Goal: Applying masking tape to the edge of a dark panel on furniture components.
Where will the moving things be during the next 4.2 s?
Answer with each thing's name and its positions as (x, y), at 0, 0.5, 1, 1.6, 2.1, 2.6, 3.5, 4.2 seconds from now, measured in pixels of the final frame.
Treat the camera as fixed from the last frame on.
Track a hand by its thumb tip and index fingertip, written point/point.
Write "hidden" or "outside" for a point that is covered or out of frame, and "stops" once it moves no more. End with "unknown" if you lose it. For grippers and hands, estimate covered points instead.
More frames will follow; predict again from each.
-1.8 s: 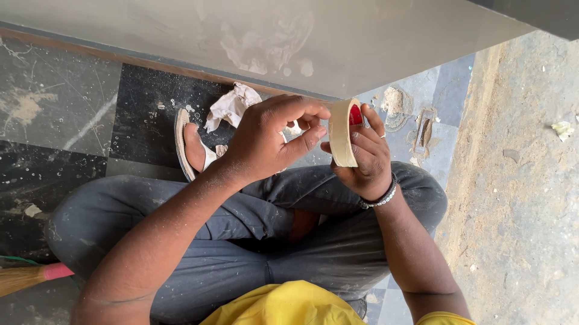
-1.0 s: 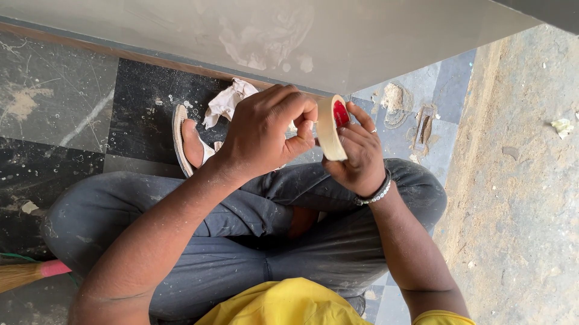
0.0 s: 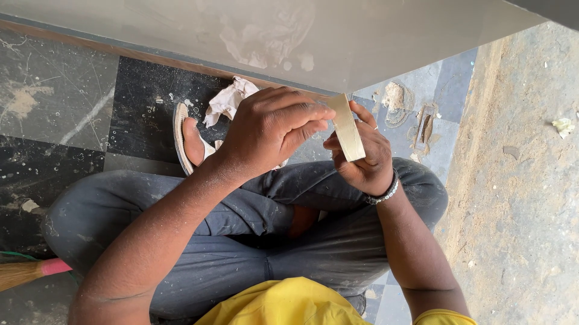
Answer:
left hand: (325, 126)/(327, 114) (329, 135)/(319, 123) (327, 137)/(317, 124) (330, 137)/(316, 126) (329, 142)/(318, 126) (327, 132)/(318, 122) (321, 126)/(315, 114) (309, 121)/(303, 115)
right hand: (336, 146)/(330, 148) (331, 154)/(325, 153) (331, 154)/(325, 156) (328, 153)/(323, 152) (329, 157)/(321, 151) (331, 158)/(324, 155) (328, 153)/(320, 151) (325, 153)/(321, 150)

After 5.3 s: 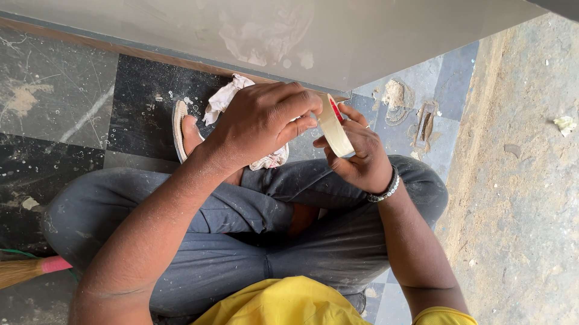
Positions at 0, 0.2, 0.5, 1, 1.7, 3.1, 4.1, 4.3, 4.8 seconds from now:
masking tape roll with red core: (335, 125) (332, 126) (329, 130) (336, 118) (340, 115) (324, 106) (324, 115) (324, 117) (330, 111)
left hand: (316, 123)/(311, 109) (315, 121)/(312, 109) (308, 124)/(311, 110) (317, 134)/(308, 127) (332, 132)/(328, 111) (302, 92)/(298, 81) (277, 64)/(265, 97) (292, 84)/(280, 81) (326, 130)/(319, 101)
right hand: (324, 155)/(322, 149) (322, 157)/(319, 150) (318, 163)/(316, 155) (328, 146)/(324, 136) (331, 142)/(330, 132) (325, 128)/(324, 107) (327, 134)/(326, 114) (331, 139)/(329, 121) (329, 134)/(329, 116)

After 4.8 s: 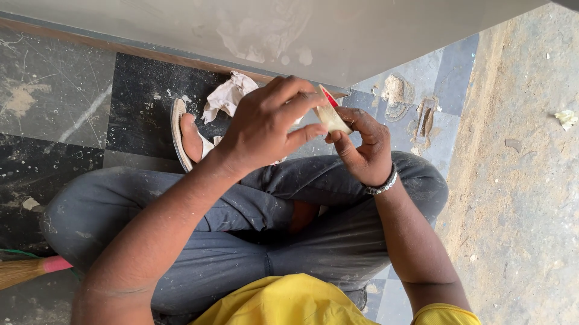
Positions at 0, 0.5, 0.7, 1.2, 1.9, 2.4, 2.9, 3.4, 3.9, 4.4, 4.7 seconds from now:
masking tape roll with red core: (331, 110) (328, 108) (325, 111) (327, 106) (327, 108) (322, 112) (321, 129) (320, 125) (322, 130) (348, 120) (346, 116)
left hand: (328, 129)/(320, 100) (319, 123)/(320, 70) (309, 118)/(312, 84) (320, 119)/(314, 117) (317, 122)/(315, 99) (308, 125)/(296, 122) (309, 121)/(300, 118) (309, 123)/(301, 115) (310, 126)/(303, 119) (299, 89)/(303, 78) (306, 95)/(297, 88)
right hand: (330, 134)/(330, 115) (327, 135)/(331, 111) (326, 137)/(328, 115) (324, 126)/(331, 96) (317, 131)/(331, 91) (313, 132)/(313, 100) (315, 134)/(308, 116) (313, 127)/(302, 113) (313, 124)/(307, 126) (367, 94)/(346, 98) (360, 107)/(342, 95)

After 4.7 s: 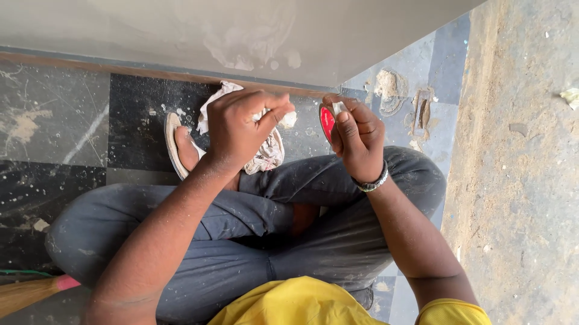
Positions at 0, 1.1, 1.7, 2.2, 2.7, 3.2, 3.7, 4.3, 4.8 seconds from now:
masking tape roll with red core: (333, 123) (335, 123) (334, 121) (330, 120) (318, 116) (295, 110) (349, 100) outside outside
torn strip of masking tape: hidden hidden hidden hidden hidden (292, 100) (236, 110) hidden hidden
left hand: (291, 107)/(281, 101) (287, 97)/(291, 96) (300, 116)/(277, 116) (302, 123)/(299, 101) (316, 115)/(309, 108) (298, 100)/(292, 91) (222, 125)/(188, 120) unknown
right hand: (343, 112)/(328, 103) (318, 132)/(325, 98) (317, 131)/(325, 93) (315, 131)/(342, 79) (320, 140)/(322, 82) (296, 102)/(285, 95) (374, 80)/(368, 76) outside unknown

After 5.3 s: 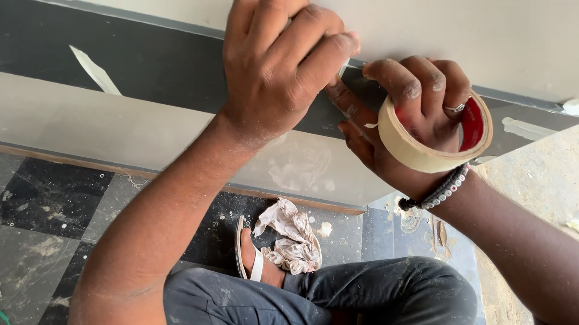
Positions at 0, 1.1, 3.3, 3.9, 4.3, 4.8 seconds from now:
masking tape roll with red core: (435, 128) (433, 106) (485, 216) (454, 200) (449, 195) (434, 196)
torn strip of masking tape: (344, 65) (324, 36) hidden hidden hidden hidden
right hand: (351, 119)/(332, 87) (356, 105)/(336, 67) (507, 191)/(501, 187) (462, 175)/(455, 171) (443, 178)/(437, 173) (426, 181)/(421, 176)

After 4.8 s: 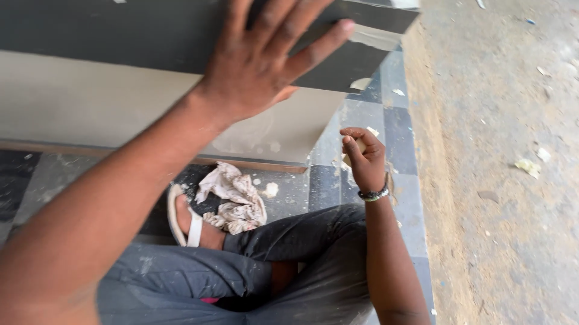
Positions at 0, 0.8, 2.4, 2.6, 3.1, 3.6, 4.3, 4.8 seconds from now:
masking tape roll with red core: (355, 152) (241, 173) hidden hidden hidden hidden hidden hidden
left hand: (286, 62)/(323, 42) (237, 164)/(228, 159) outside unknown
right hand: (345, 137)/(343, 133) (242, 180)/(227, 137) (308, 196)/(306, 194) (311, 194)/(310, 190) (314, 195)/(313, 192) (311, 196)/(311, 192) (315, 198)/(312, 194) (317, 199)/(314, 192)

